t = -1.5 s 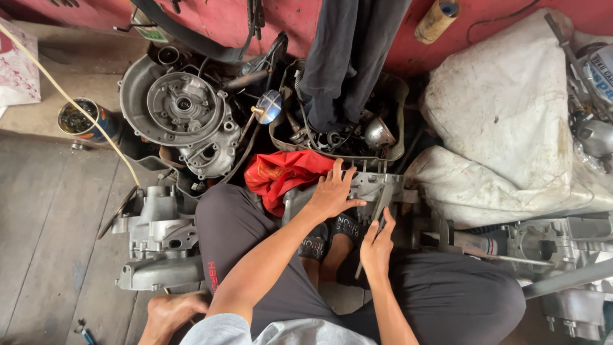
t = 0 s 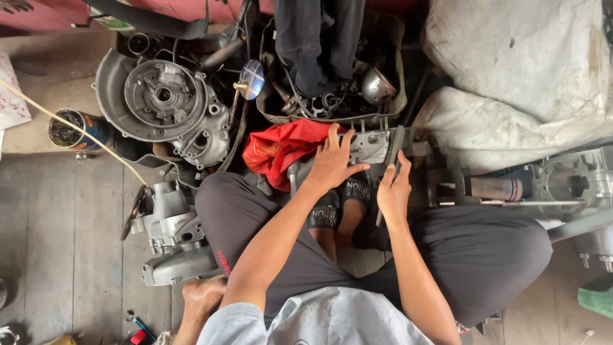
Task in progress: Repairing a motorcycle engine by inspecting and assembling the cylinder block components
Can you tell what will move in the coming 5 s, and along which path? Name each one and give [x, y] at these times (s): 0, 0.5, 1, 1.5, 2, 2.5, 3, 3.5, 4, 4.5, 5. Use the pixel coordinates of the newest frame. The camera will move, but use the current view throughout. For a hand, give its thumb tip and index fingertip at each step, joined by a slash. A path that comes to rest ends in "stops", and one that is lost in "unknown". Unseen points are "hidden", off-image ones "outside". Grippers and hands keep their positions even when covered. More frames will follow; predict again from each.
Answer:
long flat metal file: [390, 172] [382, 178] [386, 178] [382, 185] [391, 159] [380, 178] [382, 176] [387, 177] [388, 175] [394, 168] [387, 179]
left hand: [368, 166]/[351, 133] [367, 167]/[350, 132] [367, 167]/[351, 132] [367, 167]/[350, 133] [462, 199]/[482, 144] [544, 334]/[593, 284] outside [503, 273]/[540, 215] [352, 172]/[348, 127] [349, 169]/[352, 134] [353, 170]/[353, 134]
right hand: [393, 168]/[399, 153] [382, 175]/[391, 157] [388, 172]/[397, 156] [384, 184]/[391, 169] [385, 177]/[392, 163] [382, 175]/[390, 159] [384, 174]/[393, 157] [384, 182]/[391, 165] [390, 167]/[392, 153] [395, 159]/[400, 148] [390, 171]/[396, 158]

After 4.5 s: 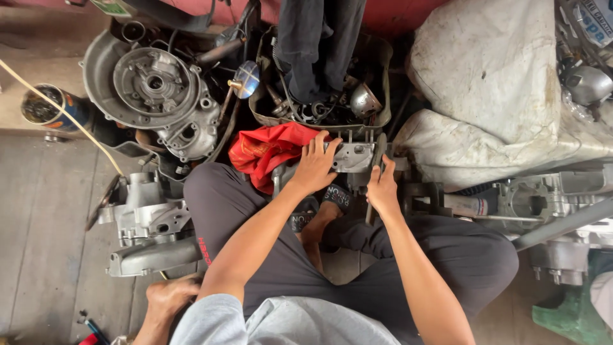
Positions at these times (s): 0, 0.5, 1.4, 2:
long flat metal file: [375, 176] [369, 185] [367, 185] [361, 197]
right hand: [378, 167]/[382, 159] [372, 177]/[379, 167] [369, 177]/[377, 166] [362, 190]/[372, 177]

